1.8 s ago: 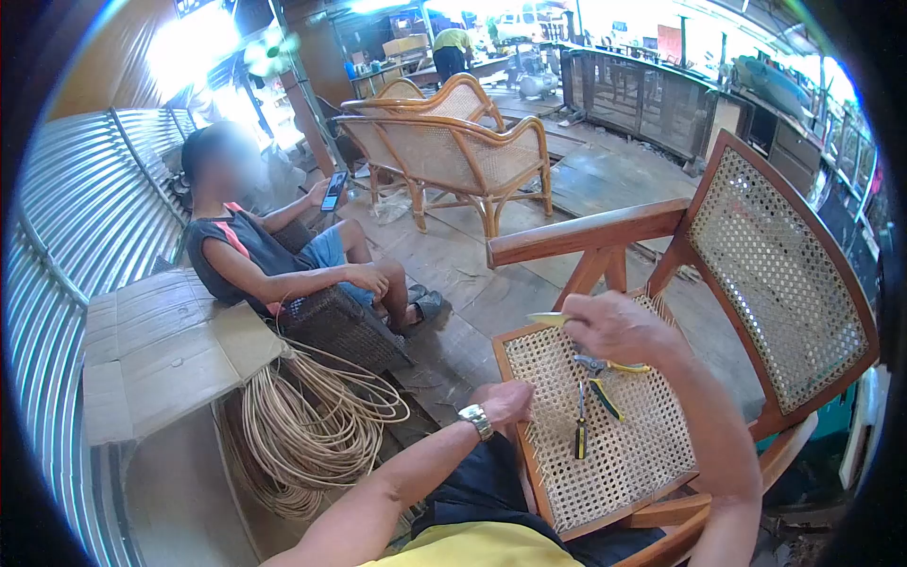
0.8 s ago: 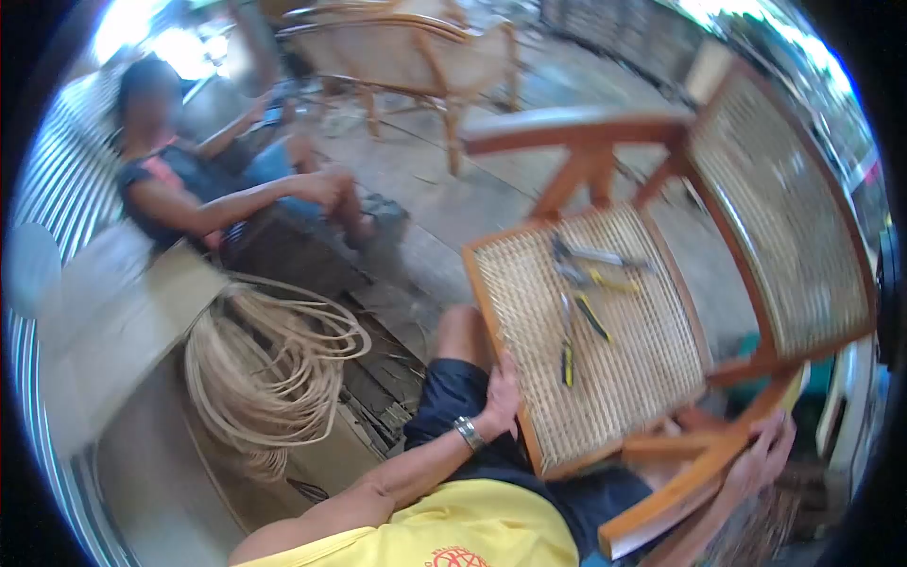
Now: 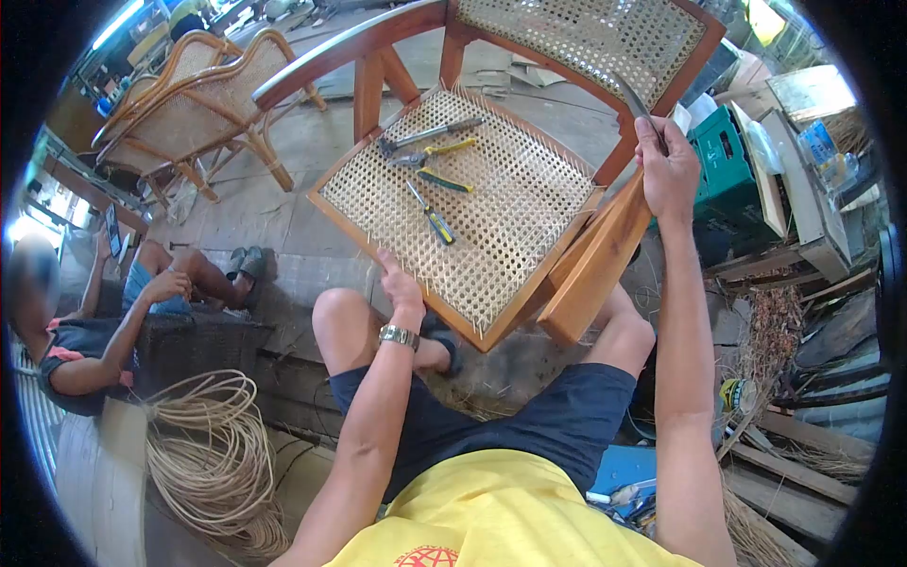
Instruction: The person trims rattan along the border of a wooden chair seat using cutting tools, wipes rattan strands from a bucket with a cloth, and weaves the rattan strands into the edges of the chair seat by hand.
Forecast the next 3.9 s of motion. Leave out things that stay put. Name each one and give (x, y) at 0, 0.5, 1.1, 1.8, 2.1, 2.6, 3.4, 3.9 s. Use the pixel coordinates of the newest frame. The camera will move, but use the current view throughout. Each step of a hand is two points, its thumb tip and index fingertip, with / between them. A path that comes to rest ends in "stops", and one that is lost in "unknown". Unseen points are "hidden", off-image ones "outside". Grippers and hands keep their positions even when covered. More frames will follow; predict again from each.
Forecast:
metal knife blade: (635, 106) (652, 108) (519, 403) (416, 304) (464, 215) (610, 170) (602, 163) (430, 130)
thin rattan strand: hidden hidden hidden hidden (583, 224) (683, 503) outside hidden
left hand: (379, 250)/(397, 258) (381, 257)/(405, 258) (540, 408)/(546, 398) (422, 317)/(435, 318) (481, 221)/(484, 237) (620, 197)/(612, 201) (604, 197)/(601, 199) (449, 135)/(443, 144)
right hand: (641, 120)/(637, 126) (657, 130)/(647, 133) (522, 425)/(513, 425) (644, 230)/(638, 228) (598, 205)/(597, 212) (783, 280)/(791, 272) (663, 503)/(667, 508) (651, 373)/(644, 365)

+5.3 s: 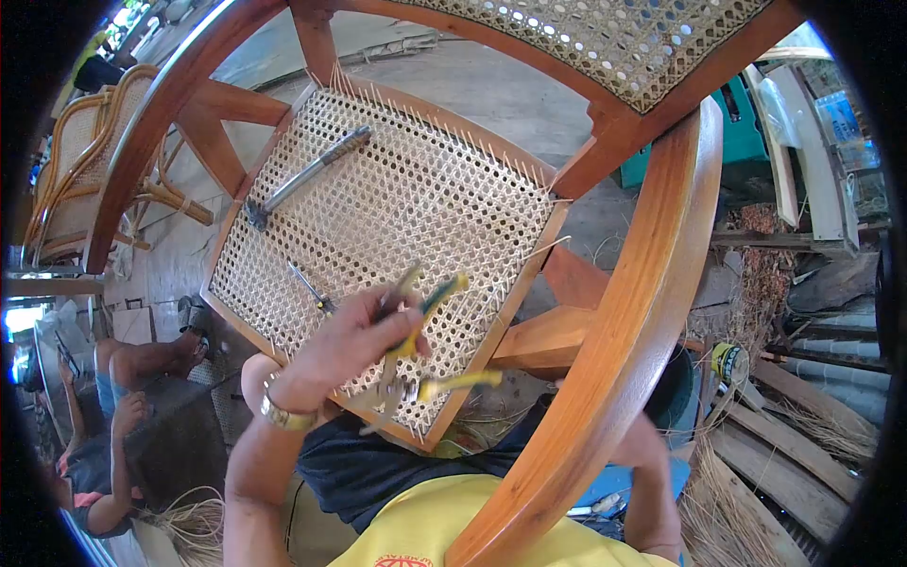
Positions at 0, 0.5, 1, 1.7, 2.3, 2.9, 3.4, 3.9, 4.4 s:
metal knife blade: (397, 292) (413, 393) (394, 373) (398, 273) hidden hidden hidden hidden (379, 256)
yellow and green pruning shears: (422, 361) (423, 447) (472, 435) (442, 351) (499, 326) (500, 311) (497, 309) (498, 307) hidden
thin rattan strand: (550, 245) (550, 245) (550, 245) (550, 245) (574, 231) (573, 238) (574, 236) (577, 239) hidden
left hand: (416, 306)/(426, 320) (434, 402)/(448, 417) (418, 398)/(430, 403) (454, 280)/(442, 318) (547, 238)/(540, 233) (548, 248)/(548, 243) (547, 250)/(554, 243) (549, 250)/(554, 244) (391, 283)/(393, 283)
right hand: (575, 425)/(564, 388) (478, 506)/(456, 449) (453, 468)/(458, 419) (444, 405)/(442, 346) (486, 346)/(472, 325) (496, 311)/(481, 312) (491, 301)/(481, 312) (480, 312)/(477, 320) (557, 528)/(570, 462)

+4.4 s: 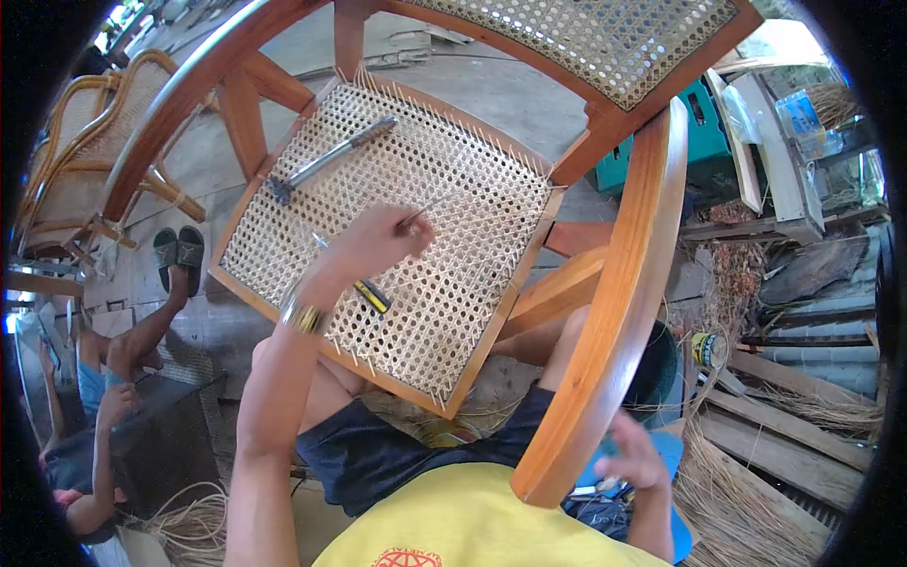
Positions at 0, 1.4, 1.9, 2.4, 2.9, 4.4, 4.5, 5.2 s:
metal knife blade: (415, 218) (491, 182) (466, 207) (408, 188) (535, 231) (397, 209) stops
yellow and green pruning shears: hidden (481, 192) (478, 189) (424, 159) (433, 156) stops
thin rattan strand: hidden hidden (568, 185) (554, 200) (544, 211) stops
left hand: (426, 242)/(425, 244) (527, 202)/(517, 203) (496, 215)/(461, 195) (441, 174)/(417, 166) (529, 238)/(531, 229) stops
right hand: (595, 464)/(592, 405) (535, 203)/(514, 169) (576, 192)/(569, 195) (558, 199)/(549, 197) (543, 211)/(542, 206) (542, 219)/(549, 208) stops

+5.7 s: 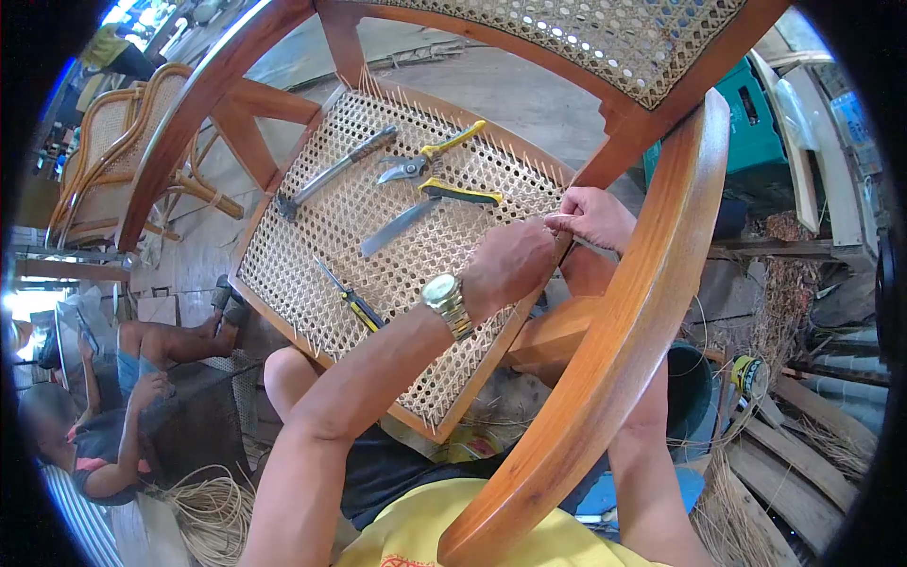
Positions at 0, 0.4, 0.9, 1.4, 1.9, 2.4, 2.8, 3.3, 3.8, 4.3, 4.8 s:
thin rattan strand: (550, 218) (556, 214) (559, 214) (558, 213) (563, 215) (562, 214) (564, 214) (565, 216) (571, 216) stops
left hand: (540, 256)/(539, 253) (541, 250)/(538, 252) (539, 252)/(545, 244) (532, 258)/(548, 255) (531, 254)/(548, 254) (540, 252)/(542, 248) (539, 254)/(544, 251) (541, 254)/(547, 254) (453, 312)/(449, 284) (327, 189)/(309, 170) (343, 278)/(336, 260)
right hand: (547, 223)/(568, 223) (559, 213)/(577, 218) (563, 213)/(582, 219) (564, 211)/(581, 219) (566, 211)/(586, 218) (567, 210)/(586, 219) (569, 212)/(587, 219) (569, 213)/(586, 217) (569, 217)/(587, 221) stops

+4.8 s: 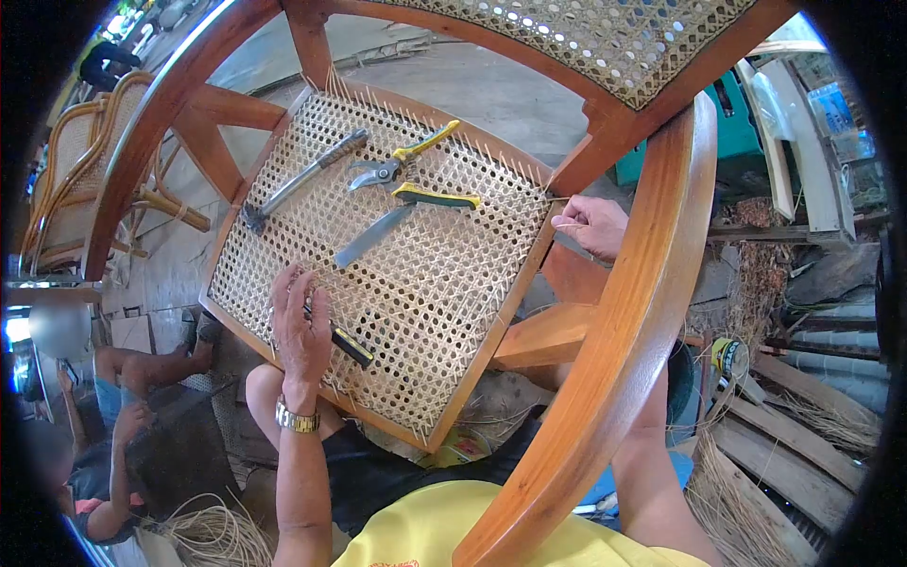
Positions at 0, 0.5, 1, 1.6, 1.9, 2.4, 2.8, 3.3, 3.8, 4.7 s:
left hand: (319, 293)/(310, 274) (375, 350)/(359, 327) (510, 282)/(518, 260) (515, 273)/(530, 256) (522, 257)/(527, 251) (514, 250)/(522, 248) (520, 251)/(525, 247) (518, 255)/(521, 244) stops

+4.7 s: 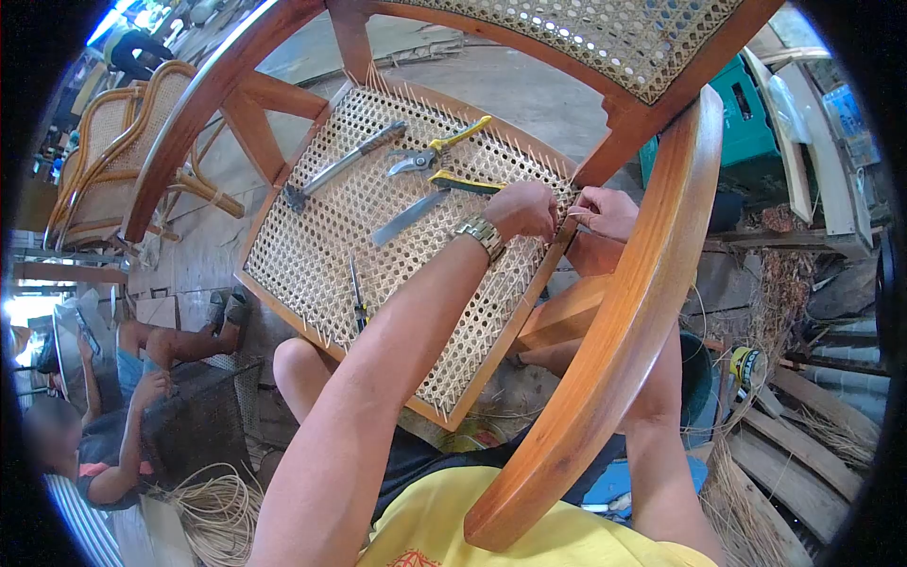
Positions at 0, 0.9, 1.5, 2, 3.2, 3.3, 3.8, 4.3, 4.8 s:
wooden armchair with woven cane seat: (411, 238) (411, 238) (411, 238) (411, 238) (401, 244) (396, 240) (390, 246) (401, 243) (401, 243)
small metal hammer: (344, 160) (344, 160) (357, 188) (344, 194) stops
left hand: (545, 241)/(544, 228) (367, 216)/(343, 195) (330, 204)/(336, 188) (348, 282)/(316, 258) (306, 363)/(349, 324) (296, 360)/(336, 322) (273, 353)/(312, 326) (345, 236)/(318, 216) (367, 200)/(370, 181)
right hand: (570, 211)/(583, 210) (592, 223)/(609, 230) (649, 257)/(646, 247) (546, 408)/(546, 398) (643, 259)/(625, 220) (639, 261)/(621, 225) (655, 326)/(596, 288) (610, 329)/(611, 310) (604, 319)/(597, 305)

